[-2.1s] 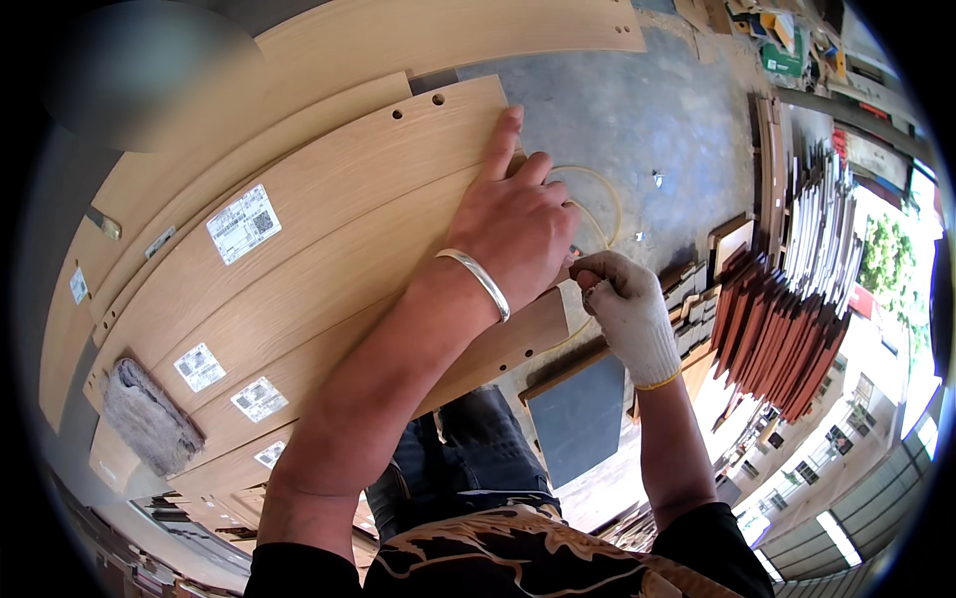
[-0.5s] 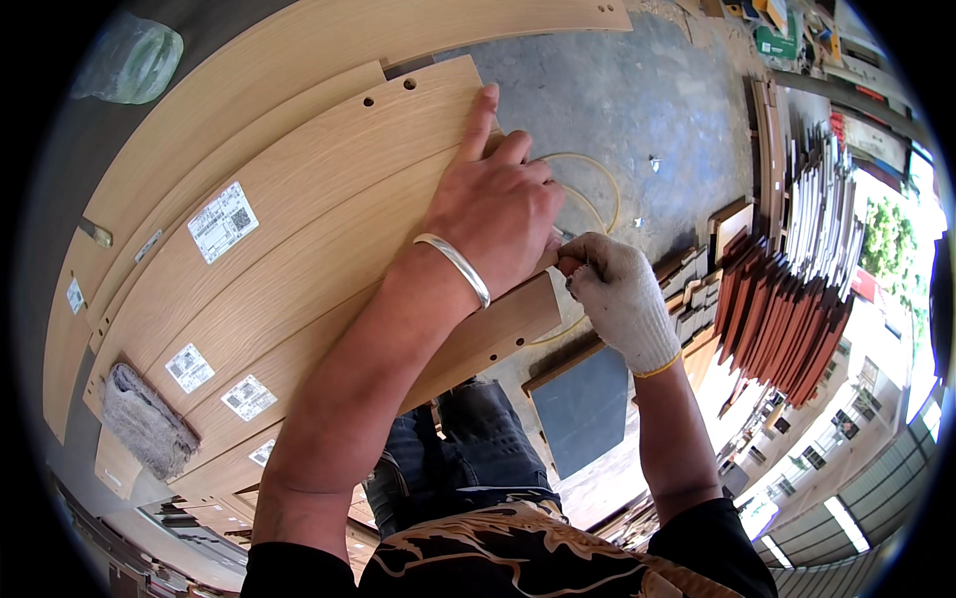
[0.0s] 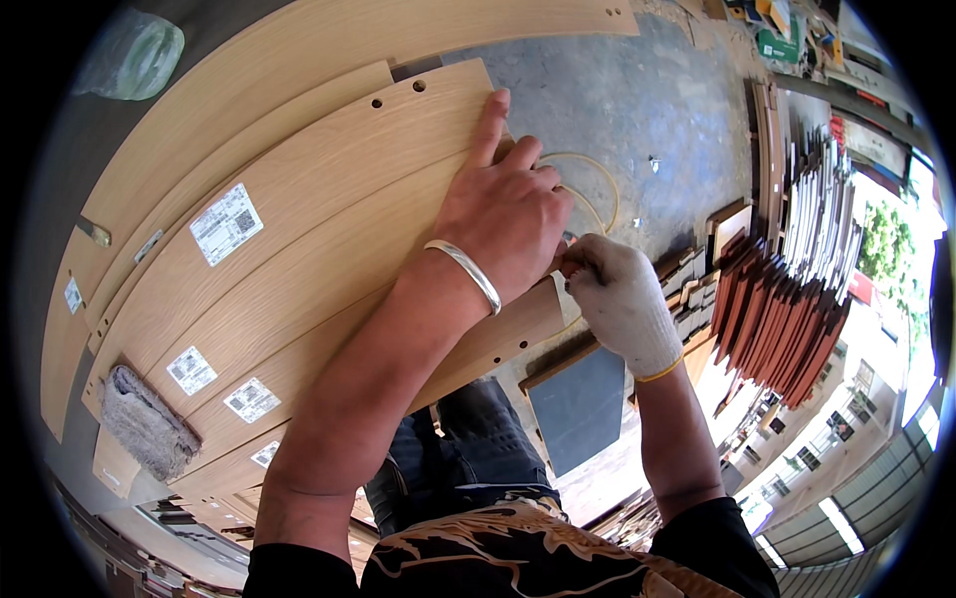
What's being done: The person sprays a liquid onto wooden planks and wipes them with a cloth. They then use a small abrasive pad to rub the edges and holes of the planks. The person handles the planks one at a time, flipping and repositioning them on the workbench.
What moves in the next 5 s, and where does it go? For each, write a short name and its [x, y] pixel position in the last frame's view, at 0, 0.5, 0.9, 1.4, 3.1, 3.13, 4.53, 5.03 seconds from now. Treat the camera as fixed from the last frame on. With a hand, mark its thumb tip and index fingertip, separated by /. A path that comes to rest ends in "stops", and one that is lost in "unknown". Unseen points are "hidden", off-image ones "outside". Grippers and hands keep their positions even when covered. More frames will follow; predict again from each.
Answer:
small abrasive pad: [562, 254] hidden hidden hidden [554, 323] [555, 324] hidden hidden
left hand: [555, 229]/[544, 216] [542, 236]/[536, 212] [537, 258]/[540, 246] [549, 299]/[547, 277] [549, 303]/[540, 290] [549, 302]/[540, 289] [555, 269]/[574, 258] [525, 376]/[551, 331]
right hand: [584, 270]/[573, 264] [588, 283]/[569, 276] [564, 325]/[548, 327] [553, 338]/[546, 320] [569, 335]/[556, 328] [568, 335]/[555, 329] [536, 391]/[517, 399] [563, 402]/[543, 405]

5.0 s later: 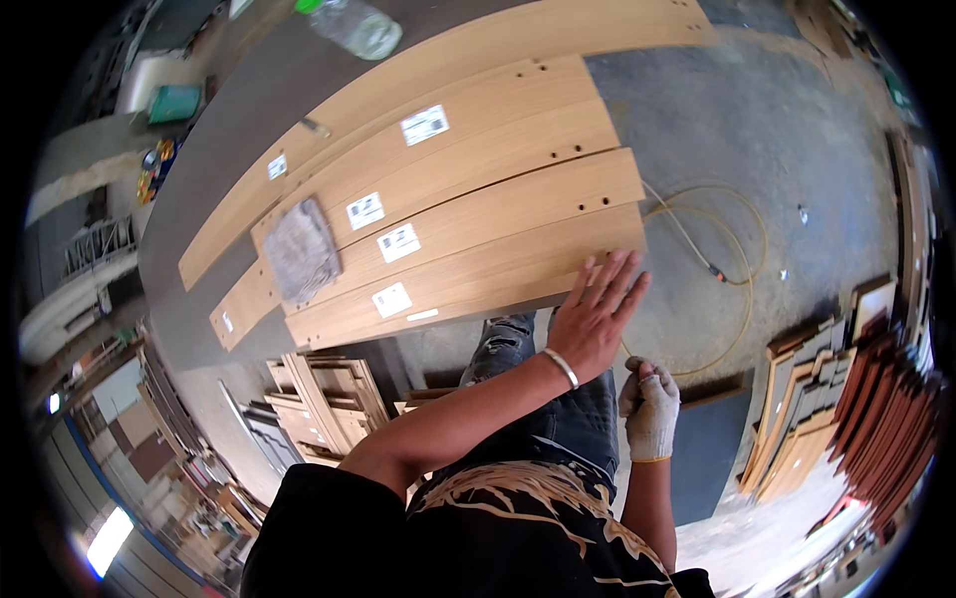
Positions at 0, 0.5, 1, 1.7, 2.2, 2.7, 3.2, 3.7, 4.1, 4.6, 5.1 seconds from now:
left hand: [619, 320]/[645, 276] [644, 246]/[657, 207] [540, 257]/[517, 205] [389, 261]/[359, 219] [344, 219]/[335, 194] [357, 201]/[361, 178] [357, 196]/[360, 171] [354, 194]/[354, 171] [354, 199]/[361, 177] stops
right hand: [649, 363]/[632, 365] [673, 360]/[655, 362] [658, 297]/[643, 303] [396, 183]/[405, 206] [305, 170]/[310, 168] [319, 175]/[318, 175] [308, 181]/[309, 177] [316, 170]/[320, 169] [317, 177]/[321, 176] [312, 180]/[315, 181] [311, 178]/[313, 175]

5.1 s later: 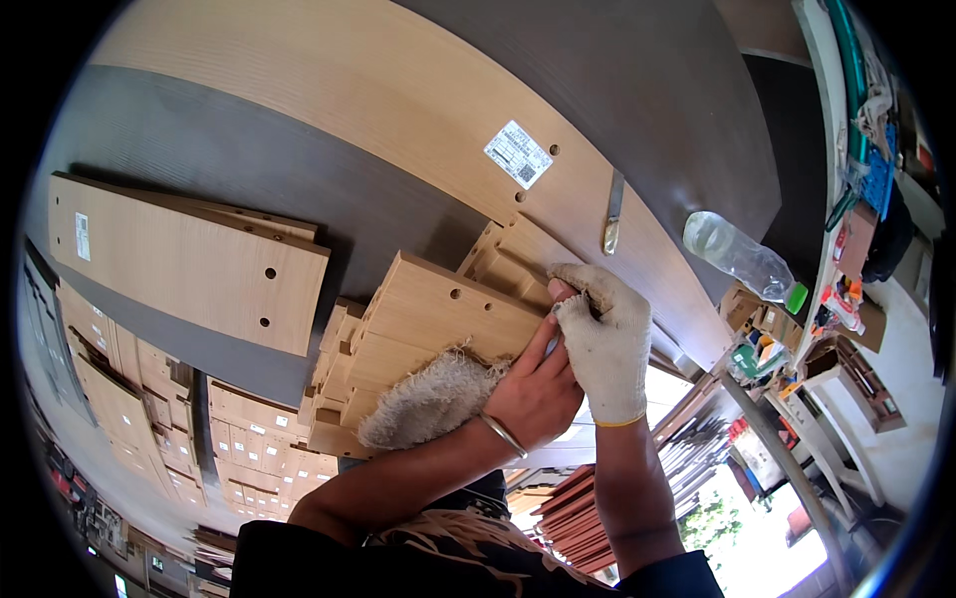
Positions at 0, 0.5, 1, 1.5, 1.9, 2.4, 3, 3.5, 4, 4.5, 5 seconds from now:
left hand: [582, 390]/[589, 351] [563, 371]/[582, 322] [536, 351]/[570, 311] [610, 368]/[635, 344] [619, 370]/[636, 350] [618, 378]/[632, 356] [620, 379]/[635, 358] unknown
right hand: [566, 291]/[559, 275] [591, 403]/[591, 387] [572, 421]/[560, 403] [648, 420]/[659, 405] [684, 352]/[677, 343] [674, 349]/[667, 343] [675, 350]/[670, 344] [677, 353]/[669, 349] [674, 356]/[667, 352] [673, 357]/[666, 352] [675, 349]/[668, 349]

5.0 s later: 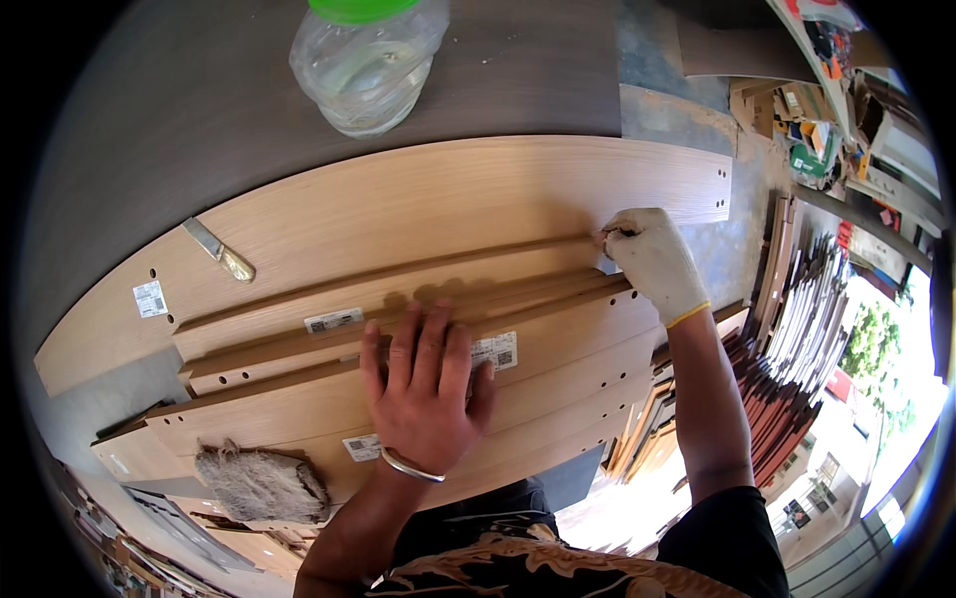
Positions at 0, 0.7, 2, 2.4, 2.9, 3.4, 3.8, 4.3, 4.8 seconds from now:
grey cloth: [261, 483] [261, 483] [261, 483] [263, 466] [503, 521] [644, 528] [595, 518] [568, 520] [548, 520]
small abrasive pad: [602, 238] hidden [118, 393] stops
light wooden plank with drilled holes: [471, 484] [471, 484] [471, 484] [471, 484] [471, 484] [426, 491] [461, 500] [450, 499] [450, 499]
light wooden plank with drilled holes: [485, 453] [485, 453] [485, 453] [485, 453] [485, 453] [485, 453] [485, 453] [471, 522] [509, 578]
left hand: [477, 365]/[458, 330] [461, 366]/[449, 330] [381, 519]/[359, 506] [318, 525]/[304, 517] [272, 476]/[247, 458] [394, 434]/[396, 418] [400, 446]/[414, 431] [400, 423]/[396, 411] [396, 412]/[405, 386]
right hand: [612, 236]/[608, 241] [660, 253]/[647, 250] [121, 389]/[114, 333] [312, 476]/[279, 464] [543, 513]/[544, 516] [656, 539]/[657, 504] [608, 520]/[604, 497] [581, 522]/[576, 497] [558, 523]/[555, 498]

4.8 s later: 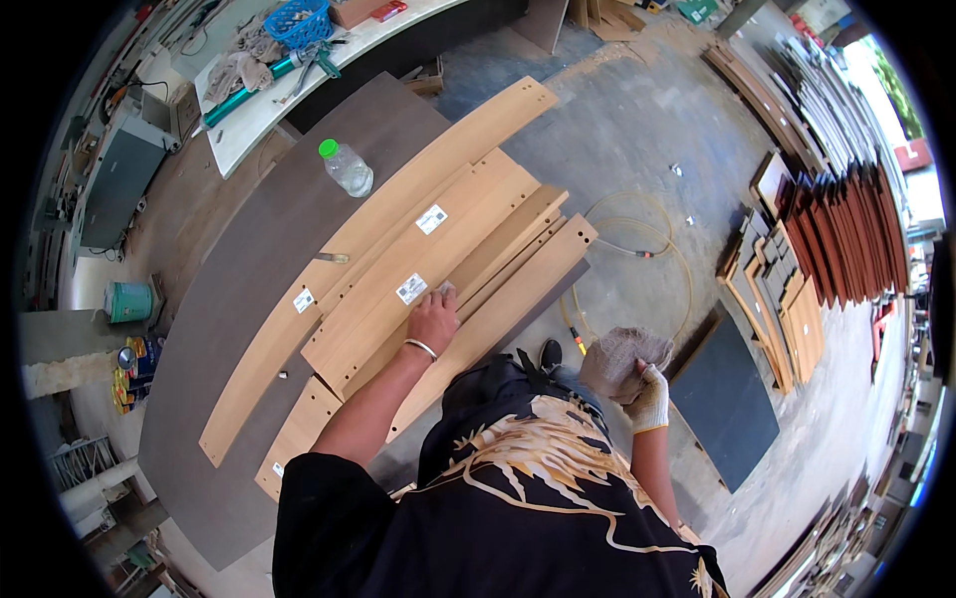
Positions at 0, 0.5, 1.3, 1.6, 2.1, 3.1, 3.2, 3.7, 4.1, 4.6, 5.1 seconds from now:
grey cloth: [624, 362] [621, 377] [613, 380] [610, 380] [615, 382] [609, 381] [607, 379] [575, 354] [537, 327] [506, 262] [513, 271]
light wooden plank with drilled holes: [406, 248] [406, 248] [406, 248] [406, 248] [416, 246] [423, 250] [422, 250] [434, 247] [417, 250] [420, 257] [429, 259]
left hand: [452, 312]/[447, 290] [439, 292]/[434, 270] [435, 299]/[418, 252] [435, 295]/[423, 255] [423, 277]/[419, 254] [419, 263]/[405, 245] [416, 261]/[401, 237] [432, 260]/[417, 237] [420, 267]/[411, 239] [428, 273]/[421, 244] [480, 224]/[472, 194]
right hand: [640, 363]/[629, 347] [635, 375]/[625, 362] [627, 377]/[617, 365] [623, 376]/[614, 364] [626, 381]/[617, 368] [622, 381]/[611, 368] [620, 378]/[610, 367] [584, 348]/[582, 343] [544, 317]/[539, 308] [521, 292]/[508, 266] [543, 172]/[534, 166]

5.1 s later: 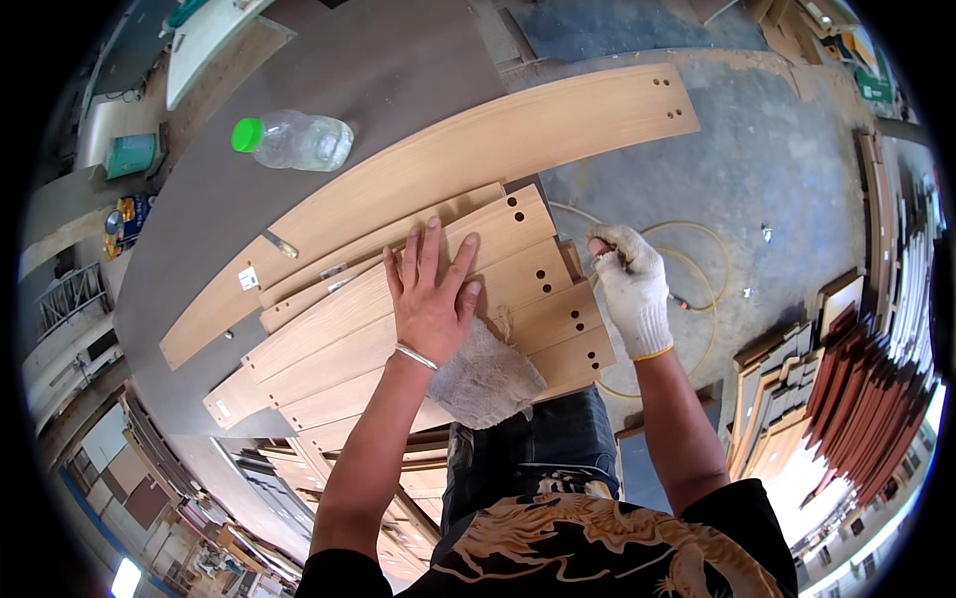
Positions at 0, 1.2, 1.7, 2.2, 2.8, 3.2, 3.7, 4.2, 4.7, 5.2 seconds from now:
small abrasive pad: [229, 335] [229, 335] [229, 335] [229, 335] [229, 335] [229, 335] [332, 329] [480, 318] [619, 306] [614, 251]
light wooden plank with drilled holes: [388, 295] [426, 318] [418, 316] [411, 311] [413, 316] [418, 311] [418, 311] [418, 311] [418, 311] [408, 305]
left hand: [469, 283]/[473, 238] [501, 250]/[477, 211] [501, 247]/[476, 209] [497, 244]/[473, 208] [498, 246]/[472, 209] [306, 245]/[300, 239] [233, 335]/[232, 345] [407, 302]/[413, 295] [486, 281]/[495, 278] [466, 251]/[438, 219]
right hand: [599, 253]/[591, 234] [604, 237]/[581, 224] [590, 240]/[574, 225] [591, 236]/[588, 229] [601, 238]/[585, 229] [618, 239]/[603, 224] [629, 248]/[617, 241] [498, 311]/[514, 265] [557, 295]/[565, 272] [588, 249]/[576, 225]

